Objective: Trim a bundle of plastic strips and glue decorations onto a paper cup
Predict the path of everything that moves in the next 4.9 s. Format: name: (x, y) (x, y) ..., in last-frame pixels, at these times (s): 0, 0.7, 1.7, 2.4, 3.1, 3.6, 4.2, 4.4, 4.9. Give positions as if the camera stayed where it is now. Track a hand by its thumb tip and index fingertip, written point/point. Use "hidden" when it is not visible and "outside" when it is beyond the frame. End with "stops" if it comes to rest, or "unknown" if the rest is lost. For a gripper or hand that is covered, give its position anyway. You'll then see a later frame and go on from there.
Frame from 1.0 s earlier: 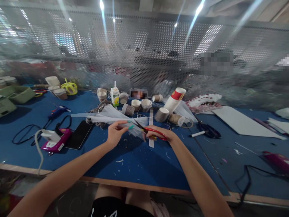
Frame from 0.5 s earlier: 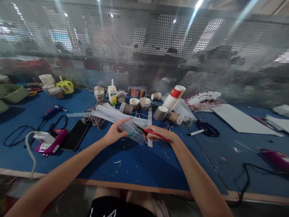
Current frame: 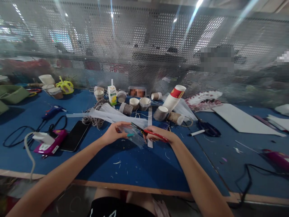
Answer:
red-handled scissors: (148, 131) (145, 136) (142, 137) (142, 136) (142, 136) (140, 137) (141, 135) (142, 136) (140, 136)
left hand: (130, 135)/(131, 125) (129, 135)/(130, 120) (130, 138)/(132, 122) (129, 139)/(131, 122) (128, 139)/(131, 121) (129, 140)/(133, 121) (126, 127)/(129, 118) (126, 130)/(128, 120) (127, 132)/(128, 121)
right hand: (148, 138)/(145, 139) (140, 140)/(144, 142) (137, 140)/(141, 142) (135, 140)/(139, 140) (135, 139)/(141, 141) (133, 138)/(137, 141) stops

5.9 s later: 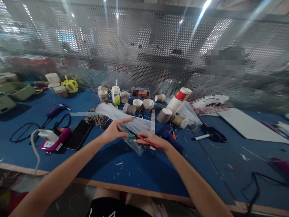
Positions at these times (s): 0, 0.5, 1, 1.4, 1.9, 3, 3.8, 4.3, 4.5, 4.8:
left hand: (130, 136)/(131, 119) (130, 136)/(131, 117) (130, 137)/(132, 118) (130, 138)/(133, 120) (130, 139)/(134, 121) (129, 140)/(134, 121) (128, 141)/(133, 119) (128, 142)/(133, 119) (128, 140)/(133, 118) (125, 121)/(130, 118)

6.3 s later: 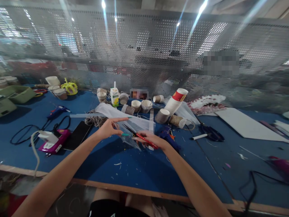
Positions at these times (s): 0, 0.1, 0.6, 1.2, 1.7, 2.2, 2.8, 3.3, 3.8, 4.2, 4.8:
left hand: (124, 133)/(127, 118) (124, 135)/(128, 119) (126, 137)/(130, 122) (127, 138)/(131, 122) (127, 138)/(132, 123) (127, 138)/(131, 121) (127, 139)/(132, 121) (128, 140)/(132, 121) (127, 140)/(132, 121) (126, 140)/(130, 115) (124, 125)/(128, 121)

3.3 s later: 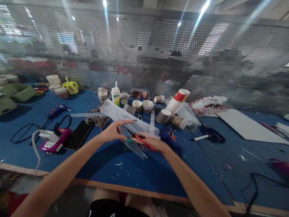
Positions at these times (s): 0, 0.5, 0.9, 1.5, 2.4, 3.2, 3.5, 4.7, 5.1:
left hand: (129, 140)/(133, 121) (129, 140)/(133, 121) (128, 140)/(131, 115) (125, 125)/(129, 121) (126, 136)/(130, 120) unknown

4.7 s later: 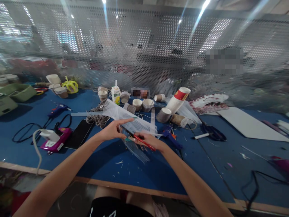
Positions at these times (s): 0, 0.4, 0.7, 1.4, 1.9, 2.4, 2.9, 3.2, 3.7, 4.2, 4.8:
red-handled scissors: (138, 139) (137, 139) (137, 139) (141, 136) (145, 130) (150, 127) (148, 133) (148, 132) (148, 133) (146, 137) (144, 137)
left hand: (128, 137)/(133, 119) (128, 138)/(134, 120) (128, 139)/(134, 120) (126, 130)/(130, 114) (124, 121)/(124, 112) (121, 118)/(122, 112) (123, 122)/(124, 117) (124, 124)/(125, 118) (124, 128)/(127, 117) (126, 134)/(130, 119) (126, 137)/(132, 122)
right hand: (132, 139)/(134, 142) (131, 140)/(134, 142) (131, 140)/(134, 141) (133, 138)/(138, 141) (138, 131)/(142, 134) (145, 123)/(146, 133) (143, 133)/(148, 141) (142, 132)/(146, 139) (142, 134)/(146, 140) (139, 139)/(144, 142) (136, 139)/(143, 144)

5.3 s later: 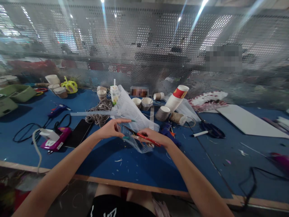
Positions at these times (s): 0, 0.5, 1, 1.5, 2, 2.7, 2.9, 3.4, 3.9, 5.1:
left hand: (125, 136)/(131, 121) (126, 137)/(132, 123) (126, 136)/(131, 121) (126, 137)/(132, 120) (126, 137)/(132, 121) (127, 139)/(133, 123) (126, 139)/(133, 123) (126, 139)/(132, 117) (123, 122)/(127, 116) (125, 133)/(130, 119)
right hand: (134, 138)/(142, 141) (133, 139)/(139, 142) (134, 138)/(139, 142) (134, 138)/(138, 142) (132, 139)/(139, 141) (131, 139)/(138, 142) (131, 140)/(138, 141) (131, 140)/(137, 141) (132, 137)/(138, 140) (131, 139)/(136, 143)

